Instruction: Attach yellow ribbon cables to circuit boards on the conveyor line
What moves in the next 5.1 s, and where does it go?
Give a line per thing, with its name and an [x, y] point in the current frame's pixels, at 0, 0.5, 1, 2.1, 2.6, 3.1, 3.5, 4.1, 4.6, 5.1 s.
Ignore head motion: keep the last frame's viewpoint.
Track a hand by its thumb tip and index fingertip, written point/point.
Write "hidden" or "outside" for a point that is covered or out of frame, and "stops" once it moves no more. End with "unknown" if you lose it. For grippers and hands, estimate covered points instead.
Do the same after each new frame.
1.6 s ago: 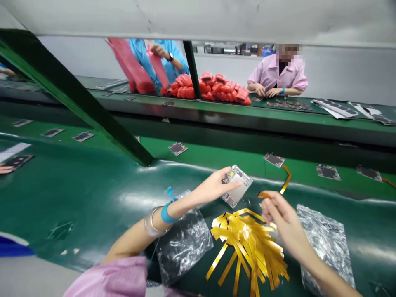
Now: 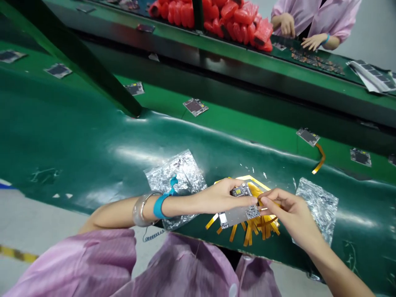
gray circuit board: [239, 208] [224, 202] [229, 201] [238, 199] [278, 116] [298, 120] stops
yellow ribbon cable: [275, 203] [255, 201] [260, 203] [265, 202] [287, 174] [312, 144] stops
gray circuit board: [134, 88] [134, 88] [134, 88] [134, 88] [134, 88] [174, 97] [190, 101] hidden [256, 195] [244, 191]
yellow ribbon cable: hidden hidden hidden hidden hidden hidden hidden [268, 184] [266, 184] [269, 195]
left hand: [259, 202]/[255, 201] [250, 205]/[245, 203] [253, 204]/[245, 203] [253, 199]/[247, 199] [209, 127]/[210, 130] unknown
right hand: [261, 200]/[262, 209] [253, 201]/[258, 213] [255, 201]/[258, 214] [263, 195]/[254, 203] [287, 129]/[289, 131] [249, 177]/[249, 179] [234, 189]/[234, 191] [268, 169]/[265, 168] [257, 183]/[258, 183] [268, 190]/[267, 198]

